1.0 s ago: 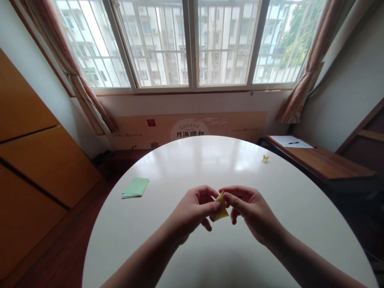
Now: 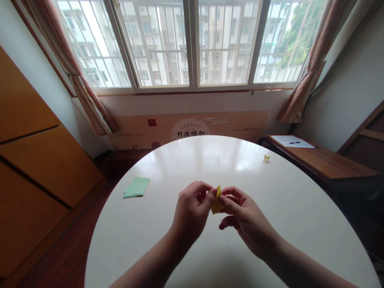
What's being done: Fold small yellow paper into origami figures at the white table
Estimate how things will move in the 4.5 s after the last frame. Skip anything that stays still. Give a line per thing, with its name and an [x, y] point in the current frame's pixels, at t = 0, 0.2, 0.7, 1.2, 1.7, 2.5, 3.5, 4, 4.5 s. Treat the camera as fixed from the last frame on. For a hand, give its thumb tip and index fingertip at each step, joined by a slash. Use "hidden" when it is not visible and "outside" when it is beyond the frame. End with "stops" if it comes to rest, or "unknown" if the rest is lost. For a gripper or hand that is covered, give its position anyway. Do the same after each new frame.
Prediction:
left hand: [216, 191]/[215, 198] [218, 191]/[216, 196] [226, 200]/[223, 194] [223, 198]/[222, 193] [221, 192]/[222, 192] [215, 190]/[217, 194] [214, 193]/[215, 197] [215, 190]/[216, 196] [223, 195]/[220, 197]
right hand: [220, 196]/[220, 198] [221, 196]/[221, 197] [224, 193]/[225, 193] [221, 196]/[222, 189] [220, 199]/[221, 195] [221, 202]/[221, 193] [219, 205]/[220, 199] [219, 205]/[219, 199] [220, 200]/[221, 194]

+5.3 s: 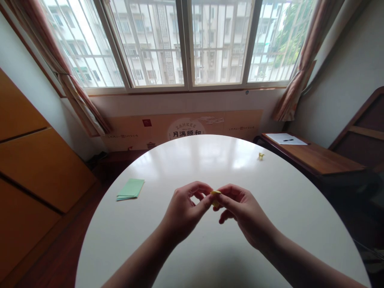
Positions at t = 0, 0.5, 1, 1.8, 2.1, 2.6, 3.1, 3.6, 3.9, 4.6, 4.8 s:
yellow origami paper: [215, 198] [215, 196] [217, 202] [218, 200] [217, 200] [215, 198] [216, 201] [216, 197] [220, 207] [213, 190] [215, 196]
left hand: [215, 196]/[215, 197] [209, 195]/[212, 197] [215, 198]/[216, 200] [217, 194]/[218, 202] [219, 196]/[217, 205] [218, 193]/[215, 203] [219, 195]/[216, 206] [224, 201]/[222, 213] [222, 211]/[222, 221] [215, 192]/[214, 210] [215, 194]/[214, 202]
right hand: [216, 195]/[214, 199] [221, 199]/[218, 192] [223, 200]/[221, 200] [220, 195]/[220, 201] [218, 195]/[219, 204] [218, 193]/[213, 199] [217, 197]/[216, 203] [217, 196]/[213, 195] [217, 197]/[213, 201] [213, 195]/[213, 202] [215, 197]/[217, 204]

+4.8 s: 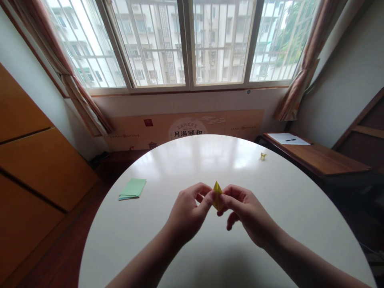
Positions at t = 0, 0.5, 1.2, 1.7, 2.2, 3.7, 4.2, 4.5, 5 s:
left hand: [217, 194]/[216, 202] [214, 197]/[214, 191] [215, 200]/[217, 198] [215, 196]/[213, 196] [214, 194]/[213, 209] [215, 192]/[215, 196] [209, 188]/[207, 193] [215, 192]/[213, 199] [210, 188]/[212, 198]
right hand: [217, 197]/[219, 204] [216, 199]/[217, 196] [219, 195]/[218, 198] [219, 196]/[220, 199] [219, 196]/[219, 200] [223, 190]/[223, 198] [215, 198]/[214, 201] [214, 200]/[216, 208] [216, 197]/[212, 202]

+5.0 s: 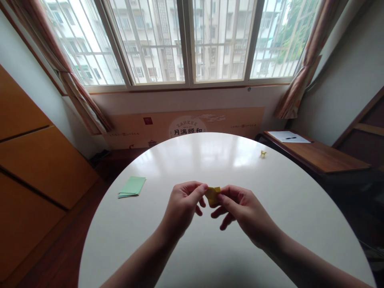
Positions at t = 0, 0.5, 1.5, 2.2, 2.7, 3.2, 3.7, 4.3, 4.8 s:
yellow origami paper: [213, 196] [213, 194] [212, 190] [216, 198] [216, 200] [216, 201] [217, 202] [218, 195] [221, 193]
left hand: [210, 186]/[212, 196] [208, 184]/[210, 194] [211, 189]/[212, 198] [217, 196]/[214, 206] [217, 196]/[213, 206] [217, 197]/[213, 206] [216, 196]/[213, 208] [224, 205]/[220, 215] [221, 198]/[222, 210]
right hand: [216, 195]/[212, 200] [220, 187]/[210, 192] [214, 195]/[213, 204] [217, 195]/[223, 206] [216, 196]/[217, 199] [218, 192]/[214, 198] [217, 194]/[218, 201] [218, 192]/[220, 202] [220, 190]/[220, 199]

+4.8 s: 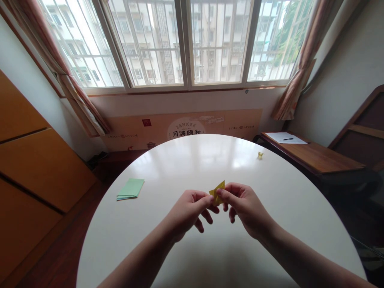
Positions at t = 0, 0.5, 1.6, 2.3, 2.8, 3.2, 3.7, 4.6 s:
yellow origami paper: [218, 194] [216, 193] [213, 187] [214, 188] [216, 190] [217, 196] [218, 196] [221, 200]
left hand: [218, 198]/[219, 210] [216, 197]/[212, 208] [213, 194]/[212, 205] [214, 200]/[213, 209] [215, 195]/[214, 205] [215, 202]/[212, 211] [219, 201]/[216, 213] [224, 212]/[222, 217]

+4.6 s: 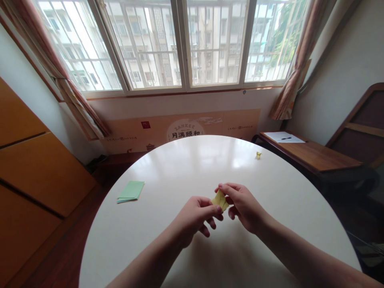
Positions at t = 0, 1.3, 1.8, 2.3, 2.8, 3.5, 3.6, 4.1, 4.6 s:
yellow origami paper: [220, 201] [212, 194] [212, 198] [213, 197] [211, 193] [208, 189] [208, 189] [209, 195] [213, 200]
left hand: [223, 213]/[222, 218] [210, 191]/[211, 199] [210, 193]/[209, 202] [210, 194]/[202, 199] [208, 200]/[210, 194] [211, 192]/[211, 192] [211, 192]/[211, 191] [212, 193]/[213, 197] [214, 198]/[214, 208]
right hand: [218, 186]/[216, 194] [214, 195]/[218, 200] [214, 194]/[218, 202] [214, 192]/[216, 201] [213, 192]/[210, 196] [212, 194]/[214, 192] [212, 192]/[215, 197] [213, 195]/[217, 197] [213, 196]/[214, 196]

